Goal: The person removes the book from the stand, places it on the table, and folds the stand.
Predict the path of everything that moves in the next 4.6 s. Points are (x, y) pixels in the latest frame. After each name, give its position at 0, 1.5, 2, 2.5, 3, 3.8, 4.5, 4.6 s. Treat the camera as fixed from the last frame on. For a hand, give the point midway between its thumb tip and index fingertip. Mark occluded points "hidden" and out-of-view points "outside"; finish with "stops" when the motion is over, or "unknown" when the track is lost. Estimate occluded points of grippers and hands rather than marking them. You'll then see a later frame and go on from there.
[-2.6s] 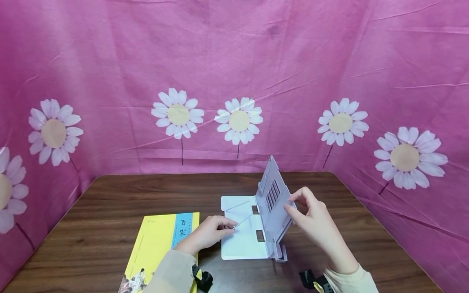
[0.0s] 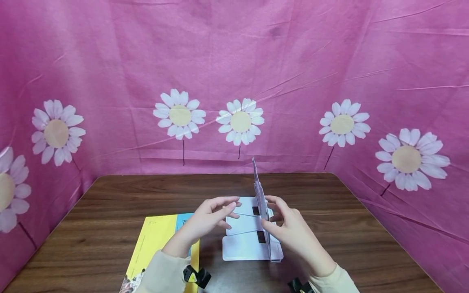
white folding book stand with unicorn print: (259, 215) (249, 214) (245, 212) (242, 213) (241, 214) (239, 216) stops
left hand: (243, 205) (249, 206) (246, 210) (237, 212) (232, 214) (227, 215) (219, 222) (218, 223)
right hand: (267, 212) (253, 224) (247, 228) (244, 233) (247, 237) (253, 241) stops

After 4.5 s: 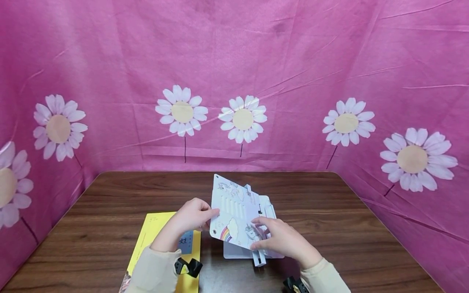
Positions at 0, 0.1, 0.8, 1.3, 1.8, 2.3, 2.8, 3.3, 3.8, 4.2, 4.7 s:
left hand: (221, 220) (220, 221) (217, 224) (215, 226) (212, 227) (211, 229) (210, 231) (209, 233) (211, 238) stops
right hand: (255, 239) (255, 239) (254, 241) (254, 242) (252, 242) (252, 243) (252, 243) (254, 244) (258, 240) (267, 221) (278, 216)

